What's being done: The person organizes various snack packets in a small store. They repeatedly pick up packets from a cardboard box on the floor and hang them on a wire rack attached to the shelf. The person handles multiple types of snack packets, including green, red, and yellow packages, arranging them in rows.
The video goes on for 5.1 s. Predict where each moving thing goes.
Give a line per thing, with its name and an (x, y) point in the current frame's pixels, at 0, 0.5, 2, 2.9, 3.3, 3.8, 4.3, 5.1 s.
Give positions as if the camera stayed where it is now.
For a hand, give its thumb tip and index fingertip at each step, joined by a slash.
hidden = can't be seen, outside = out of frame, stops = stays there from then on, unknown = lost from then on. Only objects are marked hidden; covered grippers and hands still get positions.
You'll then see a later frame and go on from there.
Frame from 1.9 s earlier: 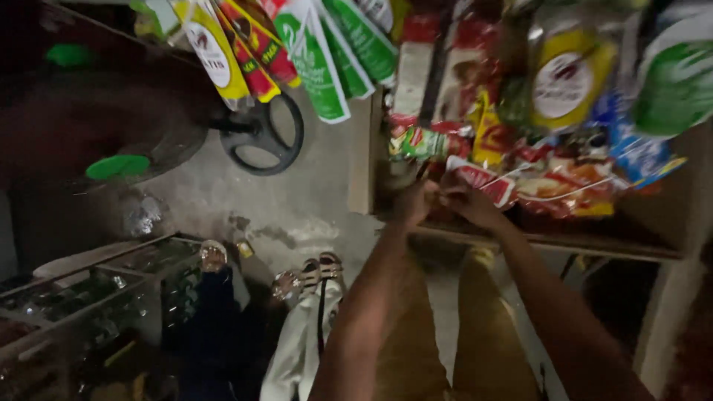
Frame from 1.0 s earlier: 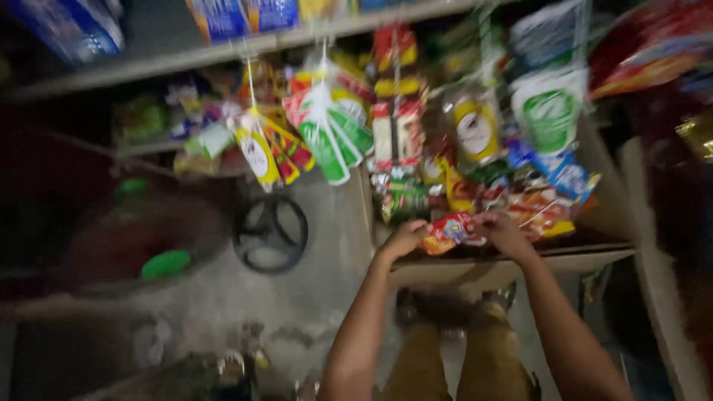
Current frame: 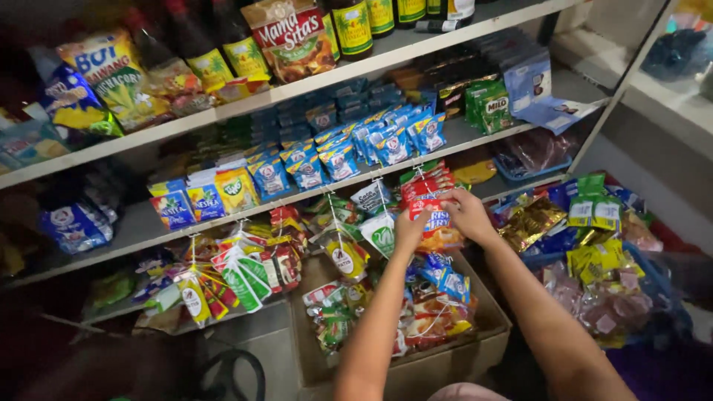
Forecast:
red Crispy Fry packet: (437, 226) (442, 202) hidden hidden (425, 200) stops
yellow packet with red logo: hidden hidden hidden (378, 307) (388, 297) (436, 253) (433, 232) (434, 224)
left hand: (430, 209)/(430, 209) (431, 196)/(432, 195) (369, 319)/(370, 319) (367, 324)/(368, 329) (391, 302)/(394, 300) (438, 245)/(440, 240) (423, 211)/(426, 214) (424, 206)/(425, 204)
right hand: (443, 206)/(442, 200) (447, 195)/(444, 191) (376, 308)/(377, 303) (387, 322)/(385, 311) (393, 299)/(393, 290) (446, 236)/(449, 233) (438, 204)/(435, 202) (441, 199)/(436, 200)

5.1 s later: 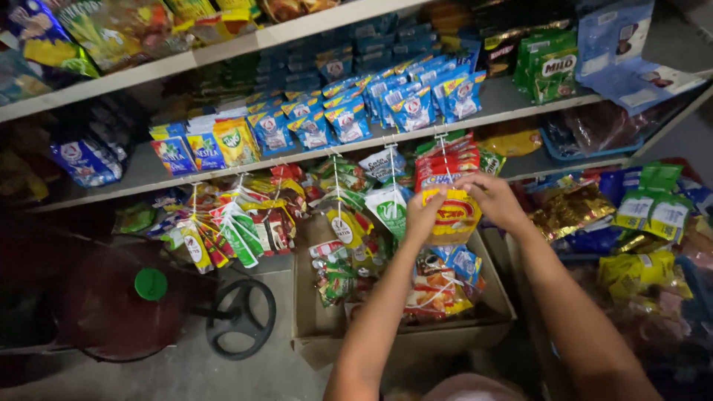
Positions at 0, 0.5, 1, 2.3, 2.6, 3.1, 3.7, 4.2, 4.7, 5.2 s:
yellow packet with red logo: (450, 215) (464, 205) (457, 199) stops
yellow Patis pouch: hidden hidden (363, 252) (372, 304) (394, 288) (410, 250) (409, 241) (410, 237) (401, 234) (398, 229)
left hand: (443, 191)/(446, 187) (456, 230)/(452, 231) (377, 318)/(375, 316) (379, 284)/(382, 283) (400, 268)/(402, 262) (405, 229)/(404, 224) (402, 221)/(402, 218) (404, 220)/(404, 216) (395, 209)/(393, 209) (379, 301)/(376, 301)
right hand: (465, 187)/(459, 186) (476, 208)/(488, 193) (406, 311)/(406, 309) (377, 310)/(380, 303) (410, 262)/(411, 259) (415, 225)/(415, 221) (410, 221)/(408, 218) (413, 222)/(412, 217) (411, 239)/(411, 225) (397, 296)/(401, 287)

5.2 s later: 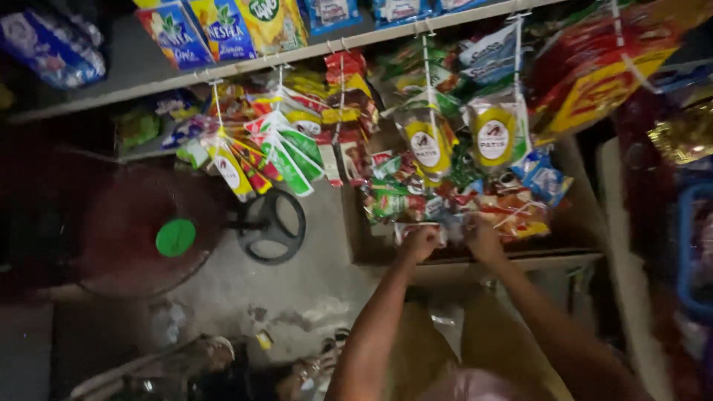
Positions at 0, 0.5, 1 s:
left hand: (443, 236)/(438, 235) (393, 236)/(393, 232) (390, 238)/(390, 230)
right hand: (464, 229)/(469, 218) (433, 211)/(438, 196) (430, 219)/(432, 219)

